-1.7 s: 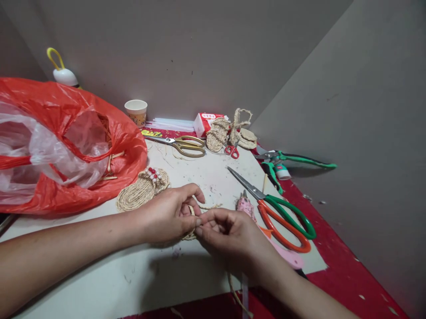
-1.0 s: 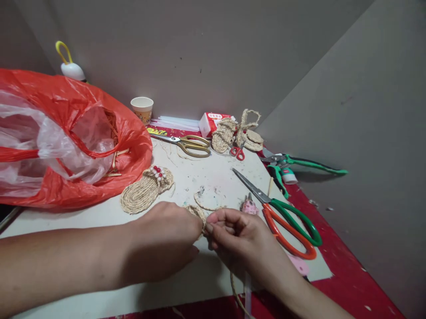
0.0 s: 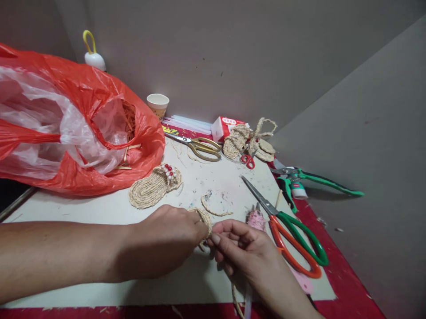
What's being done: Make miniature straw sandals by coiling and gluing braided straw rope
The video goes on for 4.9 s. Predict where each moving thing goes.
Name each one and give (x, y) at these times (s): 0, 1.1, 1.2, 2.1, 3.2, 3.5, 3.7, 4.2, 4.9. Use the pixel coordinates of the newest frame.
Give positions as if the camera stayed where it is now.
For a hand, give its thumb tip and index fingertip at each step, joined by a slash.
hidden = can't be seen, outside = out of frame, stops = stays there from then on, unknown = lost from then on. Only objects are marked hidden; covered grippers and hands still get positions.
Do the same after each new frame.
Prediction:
plain woven straw sandal: (202, 227) (185, 233) (187, 237) (197, 239) (199, 242) (200, 244) (200, 244) (200, 246) (194, 240)
left hand: (185, 243)/(189, 248) (188, 229)/(188, 228) (193, 232)/(193, 233) (215, 236)/(224, 242) (231, 239)/(234, 237) (230, 237)/(228, 238) (229, 234)/(225, 236) (233, 241)/(235, 238) (225, 233)/(230, 224)
right hand: (206, 233)/(210, 236) (213, 236)/(214, 241) (217, 238)/(218, 244) (236, 237)/(233, 239) (234, 241)/(235, 242) (240, 244)/(241, 247) (239, 244)/(239, 245) (242, 245)/(239, 242) (240, 244)/(240, 233)

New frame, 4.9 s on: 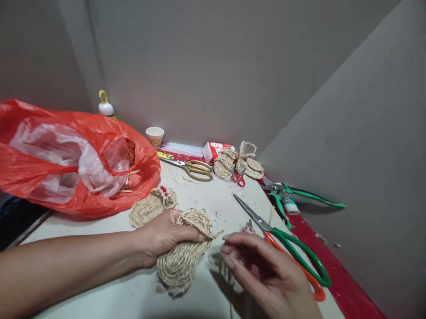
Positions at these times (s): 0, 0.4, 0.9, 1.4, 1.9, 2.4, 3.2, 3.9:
plain woven straw sandal: (184, 251) (187, 255) (190, 263) (187, 262) (185, 261) (187, 265) (188, 265) (184, 255)
left hand: (209, 243)/(214, 236) (217, 250)/(214, 246) (221, 257)/(219, 253) (213, 254)/(216, 251) (207, 251)/(215, 250) (209, 254)/(222, 246) (210, 252)/(218, 245) (210, 244)/(214, 241)
right hand: (226, 255)/(224, 245) (223, 248)/(223, 256) (229, 258)/(224, 255) (222, 252)/(220, 255) (223, 252)/(217, 252) (224, 254)/(220, 253) (221, 253)/(217, 251) (228, 245)/(226, 236)

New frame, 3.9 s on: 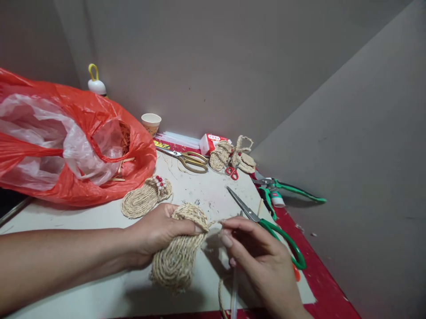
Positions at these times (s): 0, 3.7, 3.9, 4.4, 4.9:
plain woven straw sandal: (180, 246) (182, 221) (183, 222) (182, 221) (177, 214)
left hand: (207, 235)/(211, 233) (197, 203)/(196, 194) (197, 202)/(196, 195) (199, 203)/(195, 196) (191, 195)/(189, 193)

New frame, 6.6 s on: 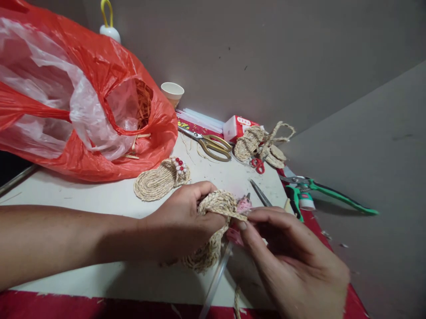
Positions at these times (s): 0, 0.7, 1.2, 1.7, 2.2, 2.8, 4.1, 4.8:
plain woven straw sandal: (210, 233) (209, 232) (212, 239) (212, 237) (206, 232) (205, 231) (206, 238) (238, 230)
left hand: (223, 218)/(231, 212) (236, 222)/(236, 208) (246, 227)/(237, 211) (242, 222)/(243, 218) (239, 220)/(235, 206) (228, 223)/(229, 216) (237, 226)/(239, 219) (238, 214)/(252, 181)
right hand: (243, 223)/(246, 222) (241, 221)/(244, 205) (248, 229)/(252, 231) (248, 227)/(253, 232) (236, 223)/(240, 216) (229, 221)/(235, 218) (251, 214)/(239, 219) (240, 222)/(248, 223)

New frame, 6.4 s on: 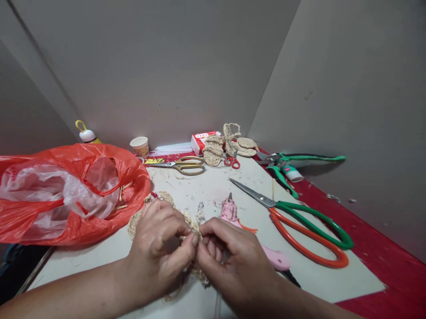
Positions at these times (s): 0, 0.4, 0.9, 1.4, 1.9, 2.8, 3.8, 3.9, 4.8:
plain woven straw sandal: (195, 246) (192, 249) (191, 260) (190, 261) (189, 260) (191, 251) (200, 223) (199, 223) (195, 221)
left hand: (190, 232)/(191, 242) (174, 213)/(180, 215) (192, 234)/(188, 229) (190, 238)/(191, 234) (189, 237)/(190, 232) (179, 200)/(190, 204) (175, 204)/(178, 206) (177, 206)/(180, 210) (159, 200)/(159, 217)
right hand: (201, 241)/(201, 251) (198, 236)/(198, 235) (196, 239)/(194, 234) (204, 239)/(197, 237) (202, 243)/(195, 233) (193, 235)/(199, 235) (203, 212)/(205, 210) (203, 212)/(203, 208) (199, 210)/(207, 199)

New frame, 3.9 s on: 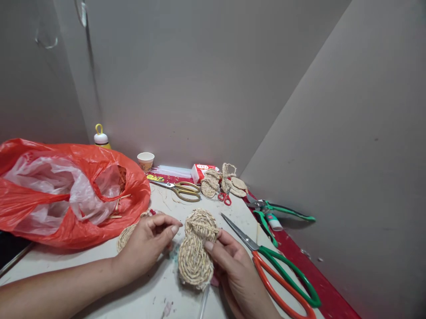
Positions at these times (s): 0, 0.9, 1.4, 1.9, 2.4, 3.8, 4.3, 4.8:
plain woven straw sandal: (198, 249) (191, 246) (188, 251) (192, 259) (192, 266) (193, 279) (194, 281) (194, 285)
left hand: (180, 227)/(180, 232) (164, 217)/(160, 234) (181, 234)/(177, 241) (182, 241)/(180, 251) (181, 244)/(182, 252) (192, 254)/(202, 261) (164, 208)/(160, 230) (186, 258)/(193, 257)
right hand: (204, 239)/(202, 235) (198, 236)/(204, 227) (193, 248)/(199, 237) (201, 250)/(195, 243) (208, 254)/(198, 249) (196, 255)/(200, 251) (198, 255)/(203, 252) (197, 261)/(201, 257)

